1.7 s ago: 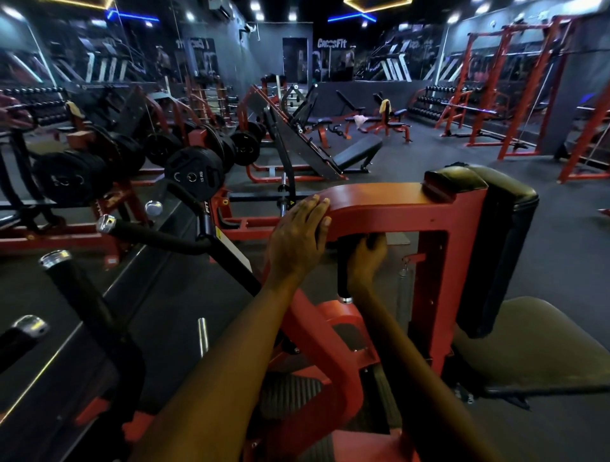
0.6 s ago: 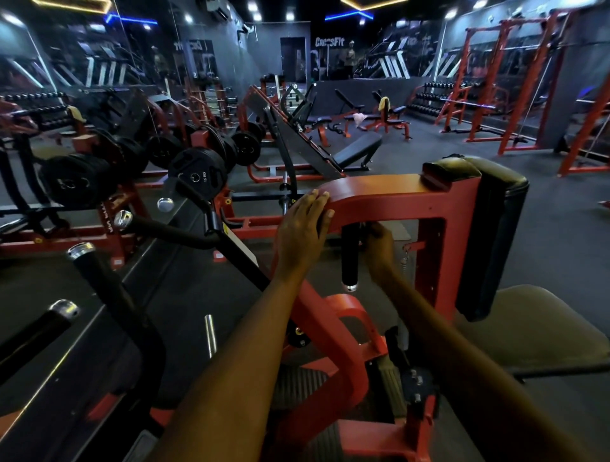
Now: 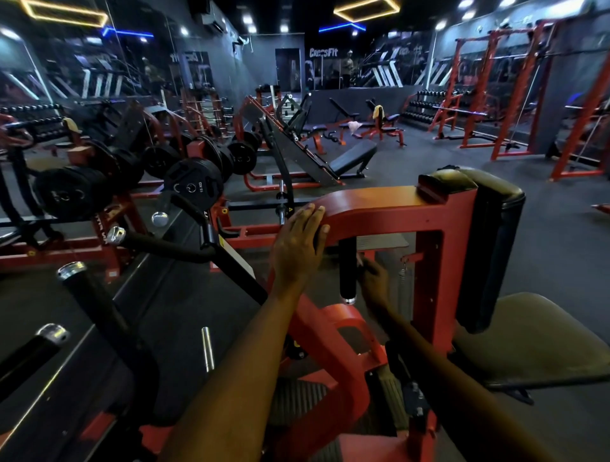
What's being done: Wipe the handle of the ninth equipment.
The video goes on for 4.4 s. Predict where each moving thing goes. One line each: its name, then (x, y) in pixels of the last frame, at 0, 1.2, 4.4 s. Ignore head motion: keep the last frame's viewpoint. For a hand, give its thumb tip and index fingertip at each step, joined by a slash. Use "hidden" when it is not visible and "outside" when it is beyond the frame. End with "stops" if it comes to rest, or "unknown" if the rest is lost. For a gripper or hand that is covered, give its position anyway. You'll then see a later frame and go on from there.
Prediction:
left hand: (322, 221)/(316, 207) (320, 223)/(316, 208) (405, 323)/(401, 297)
right hand: (357, 266)/(350, 256) (368, 288)/(356, 268) (525, 352)/(524, 354)

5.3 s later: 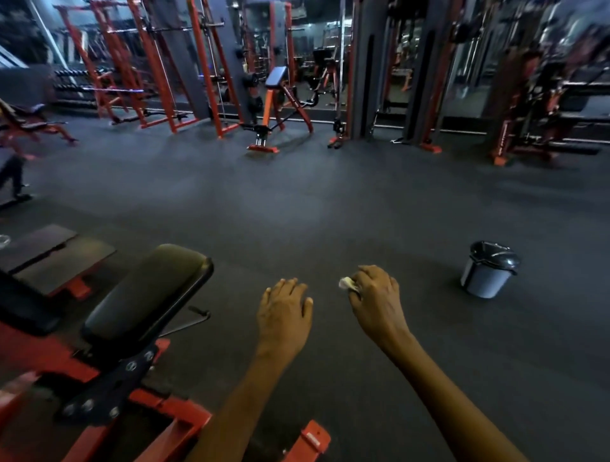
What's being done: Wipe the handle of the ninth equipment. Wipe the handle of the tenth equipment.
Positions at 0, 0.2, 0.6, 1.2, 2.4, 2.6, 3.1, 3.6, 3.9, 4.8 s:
small white wipe: (348, 284) (351, 243) (320, 190) (234, 155) (20, 177) outside outside outside outside hidden
left hand: (308, 289)/(304, 271) (320, 244)/(314, 235) (302, 191)/(296, 186) (224, 161)/(215, 161) (20, 179)/(7, 184) outside outside outside outside outside
right hand: (351, 287)/(353, 284) (353, 241)/(356, 244) (319, 185)/(323, 189) (230, 151)/(233, 154) (17, 174)/(15, 176) outside outside outside outside unknown

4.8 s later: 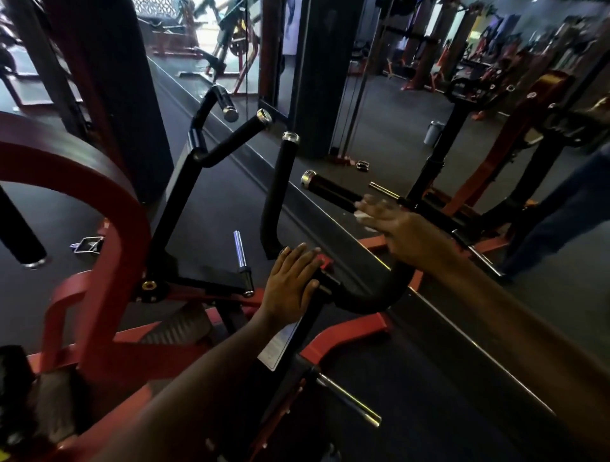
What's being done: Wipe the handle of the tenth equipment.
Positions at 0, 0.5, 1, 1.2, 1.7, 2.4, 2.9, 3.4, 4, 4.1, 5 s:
small white wipe: (364, 217) (385, 204) (368, 210) (361, 212) (390, 197) (343, 183) (400, 210) (414, 222) (409, 233) (410, 268) (385, 269)
right hand: (387, 226)/(363, 210) (395, 209)/(377, 195) (374, 211)/(363, 221) (363, 198)/(350, 210) (389, 193)/(379, 196) (359, 199)/(336, 182) (423, 236)/(396, 216) (420, 244)/(402, 223) (414, 261)/(415, 232) (402, 293)/(410, 263) (385, 285)/(377, 274)

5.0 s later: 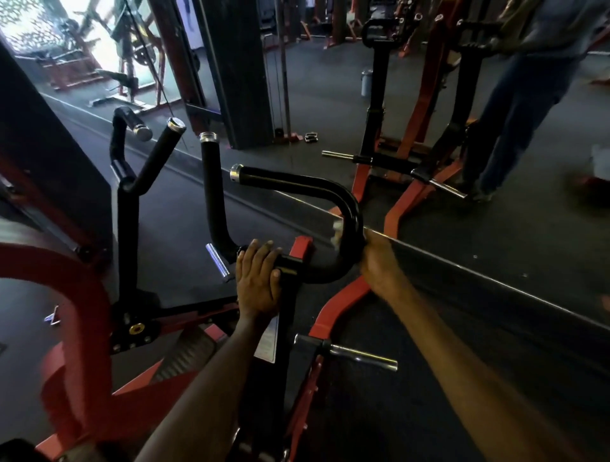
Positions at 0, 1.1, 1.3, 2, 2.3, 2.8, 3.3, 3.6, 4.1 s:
small white wipe: (338, 233) (307, 273) (343, 246) (311, 269) (364, 271) (346, 279) (335, 268) (339, 217) (297, 189)
right hand: (344, 248)/(333, 240) (324, 300)/(306, 273) (328, 276)/(331, 272) (312, 292)/(306, 276) (359, 279)/(360, 263) (351, 270)/(348, 262) (342, 292)/(327, 263) (346, 250)/(335, 234) (317, 194)/(293, 177)

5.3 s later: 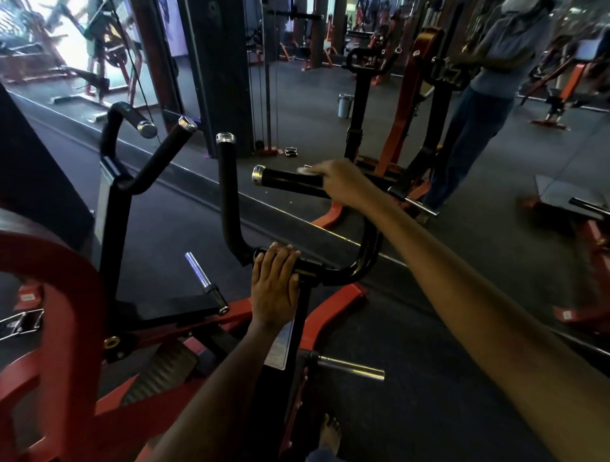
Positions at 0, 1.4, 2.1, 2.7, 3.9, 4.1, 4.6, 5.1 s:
small white wipe: (306, 171) (347, 240) (345, 269) (333, 180) (296, 193) (248, 212) (173, 190) (187, 213)
left hand: (292, 268)/(293, 249) (292, 271)/(293, 251) (293, 271)/(294, 251) (293, 270)/(293, 249) (247, 270)/(240, 239) (137, 241)/(109, 206) (151, 193)/(133, 175) (175, 221)/(177, 218)
right hand: (323, 178)/(305, 167) (375, 254)/(351, 231) (345, 282)/(341, 271) (335, 185)/(328, 172) (309, 212)/(296, 193) (250, 199)/(238, 183) (170, 176)/(165, 169) (184, 185)/(188, 197)

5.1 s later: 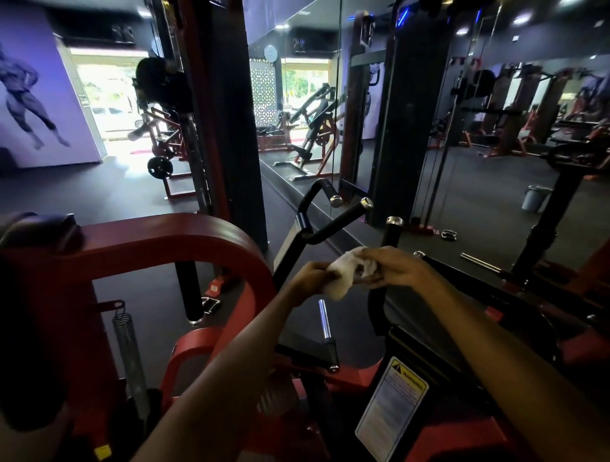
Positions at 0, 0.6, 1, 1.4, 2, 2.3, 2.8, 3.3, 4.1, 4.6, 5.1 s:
small white wipe: (347, 272) (338, 283) (334, 280) (334, 282) (340, 279) (342, 279) (365, 223) (361, 267) (374, 264) (397, 250) hidden
left hand: (336, 276)/(337, 274) (326, 269)/(329, 273) (317, 272)/(324, 268) (324, 272)/(326, 274) (332, 279)/(332, 271) (334, 280)/(335, 263) (289, 238)/(281, 215) (259, 252)/(246, 226) stops
right hand: (354, 251)/(352, 261) (342, 267)/(339, 269) (340, 274)/(339, 265) (339, 272)/(339, 272) (342, 275)/(339, 270) (343, 282)/(342, 272) (371, 223)/(367, 219) (371, 276)/(362, 272) (382, 299)/(374, 275) (386, 267)/(394, 259) (392, 277)/(381, 286)

